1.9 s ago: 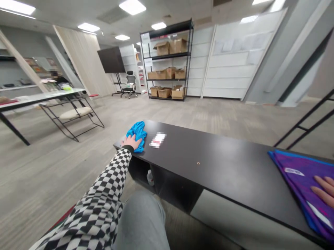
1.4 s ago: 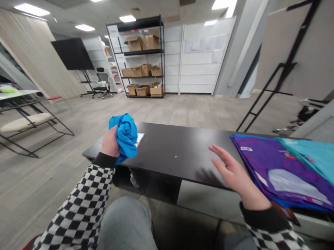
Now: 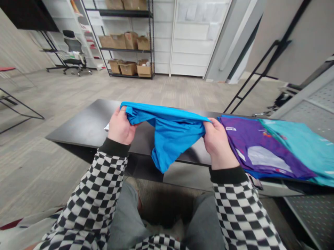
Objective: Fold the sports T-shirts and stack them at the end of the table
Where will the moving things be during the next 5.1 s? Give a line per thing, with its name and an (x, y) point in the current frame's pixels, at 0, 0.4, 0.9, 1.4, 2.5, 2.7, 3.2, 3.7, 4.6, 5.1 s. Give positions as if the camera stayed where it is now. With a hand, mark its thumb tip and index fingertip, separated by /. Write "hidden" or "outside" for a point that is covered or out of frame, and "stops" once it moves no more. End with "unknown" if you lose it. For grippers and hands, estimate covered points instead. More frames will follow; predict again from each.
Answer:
blue marathon T-shirt: (168, 132) (169, 130) (169, 132) (168, 136) (158, 136) (169, 151) (164, 159) (173, 143) hidden hidden
left hand: (128, 101)/(128, 106) (135, 96)/(137, 95) (156, 139)/(162, 132) (160, 138)/(166, 130) (195, 145)/(189, 145) (172, 114)/(164, 125) (185, 140)/(188, 122) (183, 104)/(180, 111) unknown
right hand: (202, 119)/(199, 121) (197, 112)/(196, 115) (196, 138)/(197, 138) (203, 139)/(201, 139) (206, 137)/(207, 135) (209, 136)/(211, 133) (192, 136)/(192, 134) (196, 149)/(196, 146) unknown

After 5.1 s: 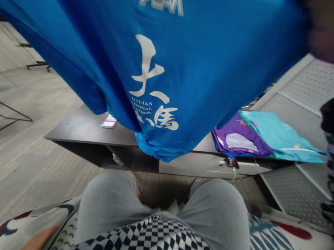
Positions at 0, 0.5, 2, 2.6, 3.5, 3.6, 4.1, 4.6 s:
smartphone: (110, 120) (110, 120) (110, 120) (110, 120) (110, 120) (110, 120) (113, 119) (99, 111)

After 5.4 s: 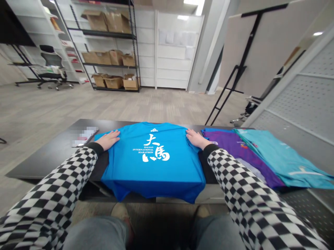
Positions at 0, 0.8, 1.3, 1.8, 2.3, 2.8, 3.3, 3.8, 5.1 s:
left hand: (118, 137)/(119, 132) (151, 131)/(147, 125) (152, 128)/(147, 121) (153, 140)/(149, 131) (108, 145)/(109, 139) (102, 140)/(99, 141) (102, 135)/(101, 137) (102, 134)/(100, 133) (109, 131)/(104, 125)
right hand: (186, 134)/(185, 131) (166, 131)/(169, 125) (162, 131)/(167, 124) (153, 138)/(156, 130) (153, 138)/(156, 130) (158, 135)/(158, 132) (160, 136)/(158, 135) stops

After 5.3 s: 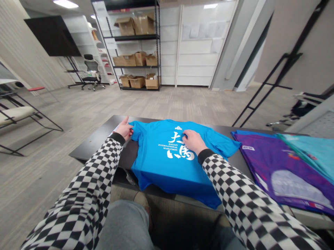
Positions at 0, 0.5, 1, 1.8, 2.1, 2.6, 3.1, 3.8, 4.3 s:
left hand: (136, 126)/(129, 117) (133, 126)/(131, 125) unknown

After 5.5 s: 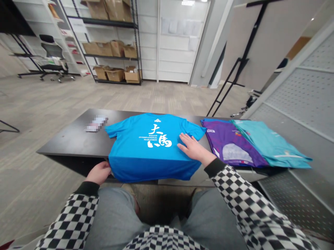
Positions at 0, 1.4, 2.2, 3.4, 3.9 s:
left hand: (110, 170)/(109, 168) (147, 125)/(142, 120) (146, 125)/(140, 118) stops
right hand: (179, 144)/(179, 135) (176, 124)/(179, 118) (185, 125)/(186, 120) (202, 131)/(202, 132) (201, 120)/(201, 121)

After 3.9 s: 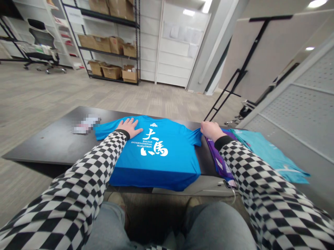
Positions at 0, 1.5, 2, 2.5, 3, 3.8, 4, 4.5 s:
blue marathon T-shirt: (149, 148) hidden (149, 148) (149, 147) (149, 148) (146, 148) (142, 149) (141, 149)

